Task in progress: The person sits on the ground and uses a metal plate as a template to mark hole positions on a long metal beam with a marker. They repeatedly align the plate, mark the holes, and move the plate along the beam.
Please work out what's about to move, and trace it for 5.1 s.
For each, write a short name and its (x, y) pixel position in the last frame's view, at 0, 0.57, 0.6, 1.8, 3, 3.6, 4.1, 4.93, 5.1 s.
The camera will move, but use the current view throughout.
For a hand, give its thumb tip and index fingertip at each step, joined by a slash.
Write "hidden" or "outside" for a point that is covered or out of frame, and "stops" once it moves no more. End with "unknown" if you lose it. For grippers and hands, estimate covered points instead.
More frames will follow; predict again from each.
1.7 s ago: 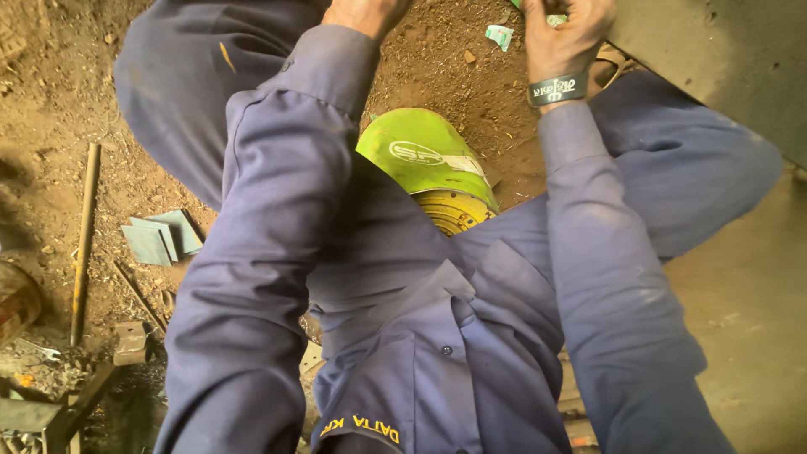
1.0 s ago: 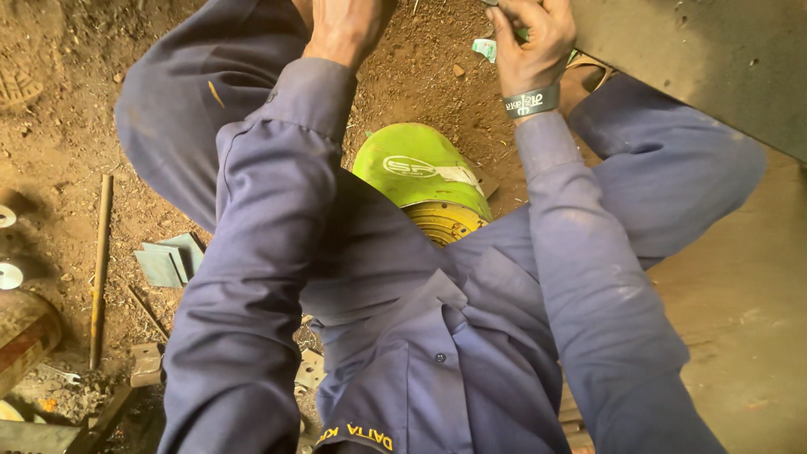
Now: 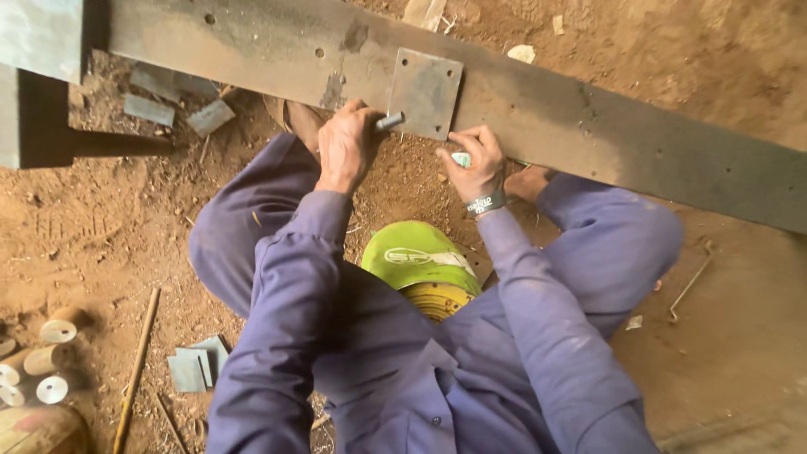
black marker pen: (378, 125) (380, 126) (381, 126) (380, 123) (379, 120) (381, 110) (323, 83) (282, 55) (277, 49)
left hand: (385, 128)/(384, 117) (387, 131)/(385, 122) (387, 131)/(385, 122) (383, 129)/(384, 121) (385, 130)/(384, 119) (375, 114)/(382, 99) (336, 65)/(345, 78) (292, 31)/(285, 25) (281, 20)/(281, 19)
right hand: (437, 148)/(450, 130) (440, 148)/(472, 44) (441, 147)/(472, 45) (449, 147)/(477, 47) (443, 147)/(474, 40) (442, 141)/(456, 98) (426, 129)/(418, 82) (461, 122)/(463, 87) (482, 113)/(483, 76)

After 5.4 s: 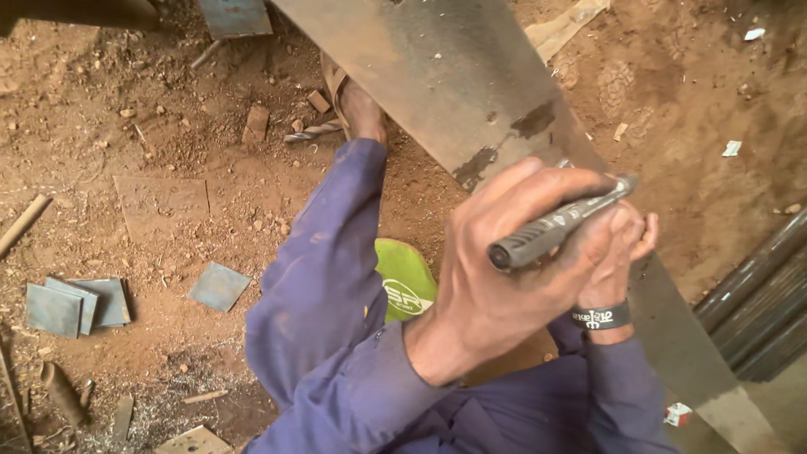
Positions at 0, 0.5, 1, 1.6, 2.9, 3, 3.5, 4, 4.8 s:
black marker pen: (562, 222) (516, 201) (527, 142) (507, 188) (538, 212) (532, 224) (522, 222) stops
square metal template plate with four holes: hidden (554, 208) (554, 208) (554, 208) (558, 211) (539, 211) stops
left hand: (612, 223)/(591, 196) (544, 200)/(537, 177) (549, 138)/(514, 124) (518, 180)/(500, 164) (520, 215)/(538, 193) (508, 220)/(522, 199) (499, 225)/(502, 218) (500, 228)/(502, 223) (494, 230)/(499, 219)
right hand: (555, 233)/(588, 197) (474, 289)/(487, 264) (486, 320)/(491, 318) (424, 358)/(416, 340) (551, 270)/(609, 217) (526, 282)/(603, 211) (525, 266)/(610, 201) (527, 263)/(600, 205) (525, 265)/(595, 205)

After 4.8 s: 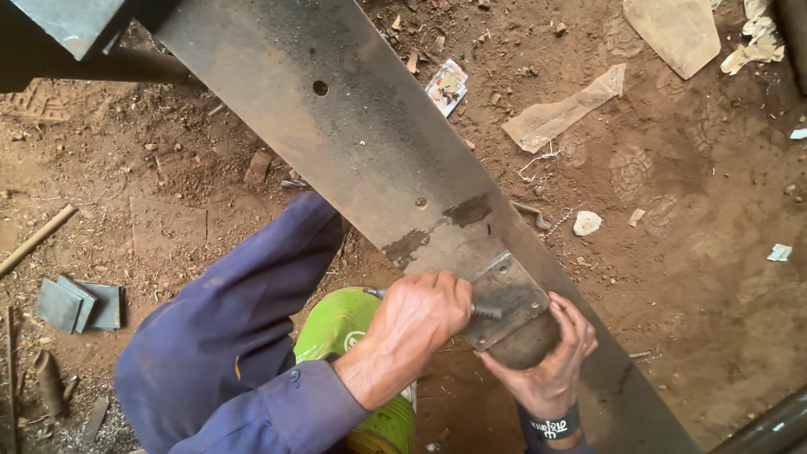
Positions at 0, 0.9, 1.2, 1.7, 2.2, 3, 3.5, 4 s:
black marker pen: (472, 310) (468, 285) (475, 268) (475, 268) (476, 267) (471, 268) (416, 243) (411, 229)
square metal template plate with four holes: (499, 301) (499, 299) (496, 298) (496, 298) (495, 300) (490, 300) (457, 287) (459, 285)
left hand: (441, 309)/(446, 299) (444, 302)/(458, 279) (465, 283)/(475, 260) (461, 281)/(472, 261) (462, 279)/(473, 260) (452, 279)/(467, 256) (422, 258)/(426, 244) (418, 249)/(424, 236)
right hand: (482, 351)/(556, 303) (521, 356)/(575, 315) (526, 354)/(536, 310) (519, 353)/(536, 307) (516, 352)/(534, 308) (515, 346)/(531, 307) (477, 349)/(496, 300) (467, 360)/(488, 300)

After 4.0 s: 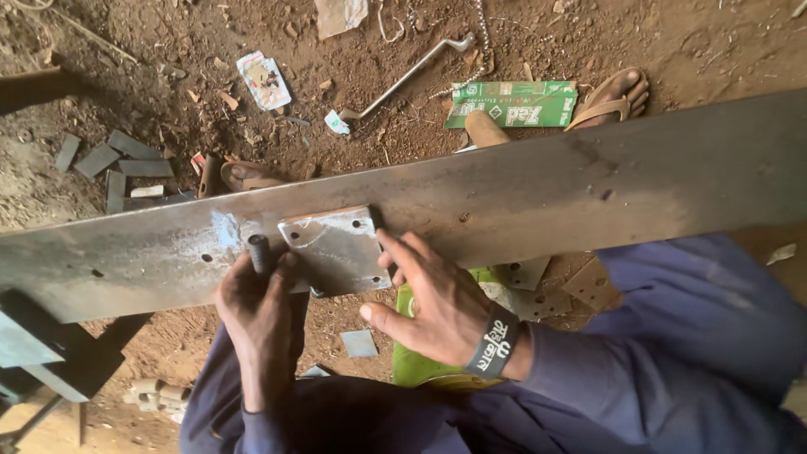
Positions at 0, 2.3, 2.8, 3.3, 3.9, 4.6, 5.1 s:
black marker pen: (261, 257) hidden hidden (246, 331) (269, 259) hidden hidden
square metal template plate with four holes: (335, 252) hidden (374, 200) (361, 206) (355, 221) (354, 228) (357, 231)
right hand: (370, 314)/(384, 229) (446, 193)/(443, 181) (406, 192)/(419, 164) (381, 212)/(364, 184) (379, 237)/(338, 206) (364, 223)/(343, 207) (360, 228)/(353, 219)

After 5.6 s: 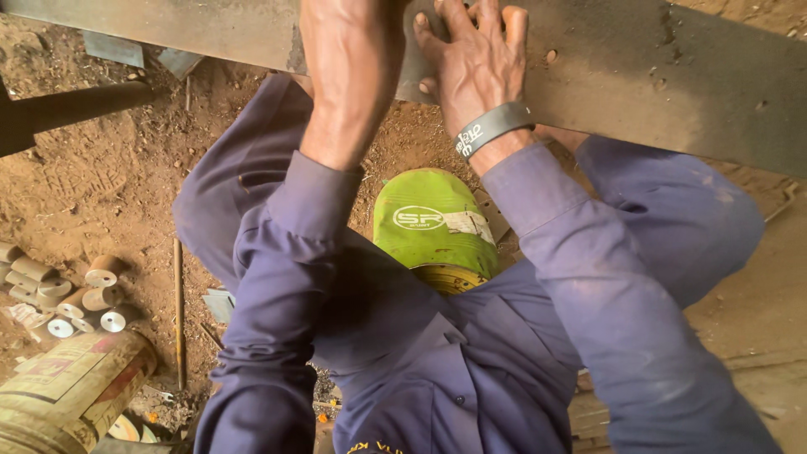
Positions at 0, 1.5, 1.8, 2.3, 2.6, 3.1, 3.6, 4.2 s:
black marker pen: hidden (354, 106) (362, 109) (400, 89) (373, 109) (301, 77) (375, 52) (426, 7)
square metal template plate with four holes: (426, 53) (412, 58) (413, 60) (418, 60) (411, 65) (415, 47) (421, 35) (421, 37)
right hand: (432, 66)/(416, 20) (425, 74)/(435, 41) (426, 75)/(441, 51) (431, 76)/(449, 58) (421, 73)/(447, 65) (420, 71)/(419, 12) (424, 102)/(416, 44) (413, 103)/(409, 65)

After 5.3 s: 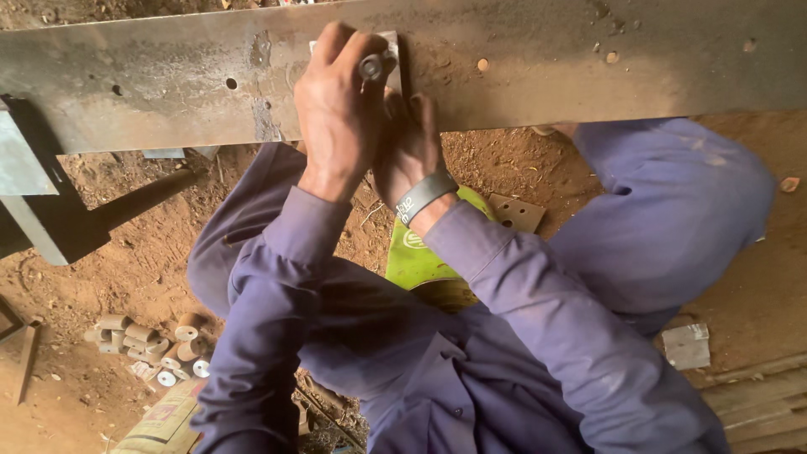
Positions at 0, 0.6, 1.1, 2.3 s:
black marker pen: (376, 66) (350, 51) (349, 62) (386, 76)
left hand: (379, 74)/(379, 51) (363, 55)/(360, 35) (368, 65)/(358, 50) (370, 81)/(383, 55)
right hand: (380, 141)/(375, 120) (375, 131)/(364, 106) stops

